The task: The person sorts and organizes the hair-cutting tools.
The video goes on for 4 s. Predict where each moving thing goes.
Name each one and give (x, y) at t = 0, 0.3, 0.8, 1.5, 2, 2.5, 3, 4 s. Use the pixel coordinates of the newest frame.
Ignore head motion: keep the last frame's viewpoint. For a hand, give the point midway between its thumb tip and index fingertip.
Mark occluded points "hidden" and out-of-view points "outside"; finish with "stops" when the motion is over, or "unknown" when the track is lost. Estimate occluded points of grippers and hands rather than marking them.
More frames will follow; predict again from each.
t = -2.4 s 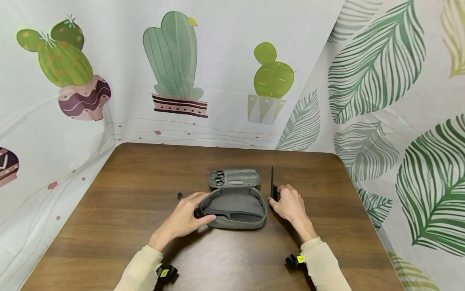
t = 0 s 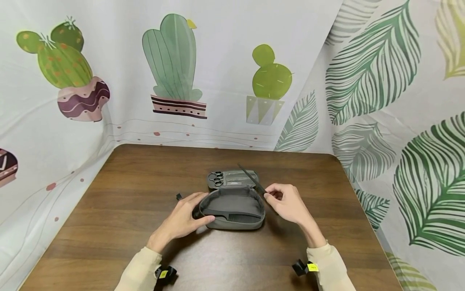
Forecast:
black tail comb: (256, 183) (248, 187) (244, 196) (241, 203) (239, 206) (235, 205) stops
left hand: (207, 203) (209, 195) (224, 193) (227, 198) (224, 201) (213, 197) (202, 195) (210, 200)
right hand: (260, 195) (256, 200) (252, 207) (249, 212) (248, 211) (253, 194) (256, 196) (256, 200)

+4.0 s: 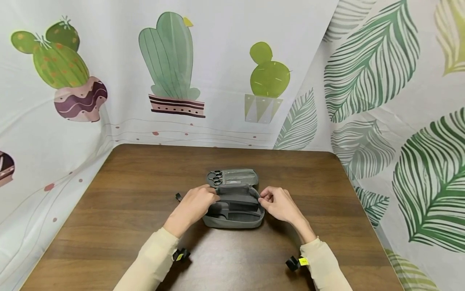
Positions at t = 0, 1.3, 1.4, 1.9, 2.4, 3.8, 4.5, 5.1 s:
black hair clip: (179, 197) (179, 197) (179, 197) (179, 197) (179, 197) (185, 209) (181, 203) (194, 189)
left hand: (209, 200) (211, 204) (211, 204) (210, 204) (215, 195) (177, 203) (172, 201) (187, 189)

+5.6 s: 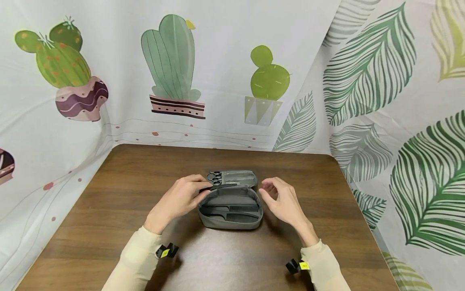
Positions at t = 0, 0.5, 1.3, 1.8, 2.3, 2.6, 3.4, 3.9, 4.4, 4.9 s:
black hair clip: (218, 187) (234, 191) (236, 192) (237, 190) (237, 190) (237, 191) (235, 191) stops
left hand: (207, 188) (223, 195) (227, 197) (228, 189) (226, 191) (226, 193) (221, 194) (215, 193) (218, 195) (220, 197)
right hand: (256, 188) (243, 194) (244, 196) (249, 192) (248, 193) (248, 193) (248, 191) (254, 191) (253, 200) (254, 200)

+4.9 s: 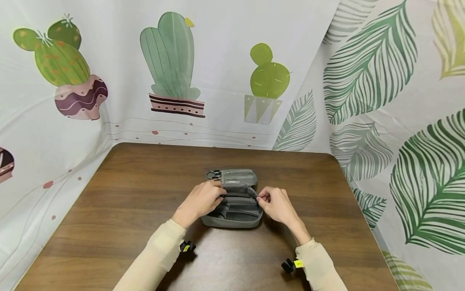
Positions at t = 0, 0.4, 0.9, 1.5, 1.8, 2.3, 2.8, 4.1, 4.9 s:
left hand: (219, 196) (219, 196) (216, 195) (215, 195) (218, 196) (213, 171) (202, 168) (204, 174) (203, 173)

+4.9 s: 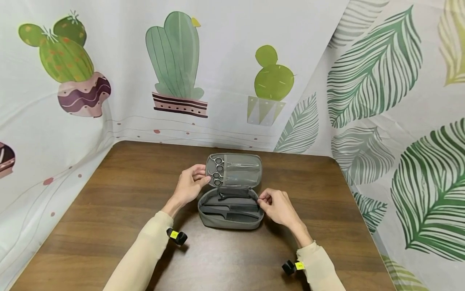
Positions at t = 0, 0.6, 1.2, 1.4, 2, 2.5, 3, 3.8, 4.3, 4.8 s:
gray zippered tool case: (232, 197) (232, 199) (232, 201) (232, 202) (231, 205) stops
left hand: (205, 173) (205, 176) (205, 178) (205, 180) (203, 185) (202, 187) (202, 190) (218, 195) (217, 202) (217, 202)
right hand: (254, 201) (254, 200) (261, 193) (265, 182) (248, 182) (241, 193) (241, 196) (240, 200) (239, 203) (239, 205)

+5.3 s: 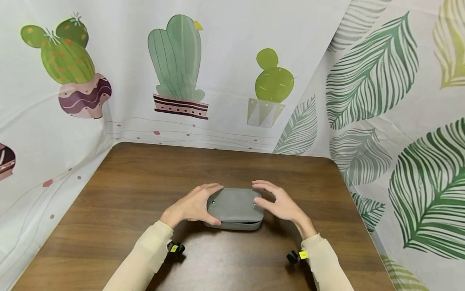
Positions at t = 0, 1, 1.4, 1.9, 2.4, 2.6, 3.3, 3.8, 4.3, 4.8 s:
right hand: (248, 193) (246, 190) (246, 191) (248, 192) (251, 190) (254, 191) (262, 197) (265, 202) (265, 213) (262, 222)

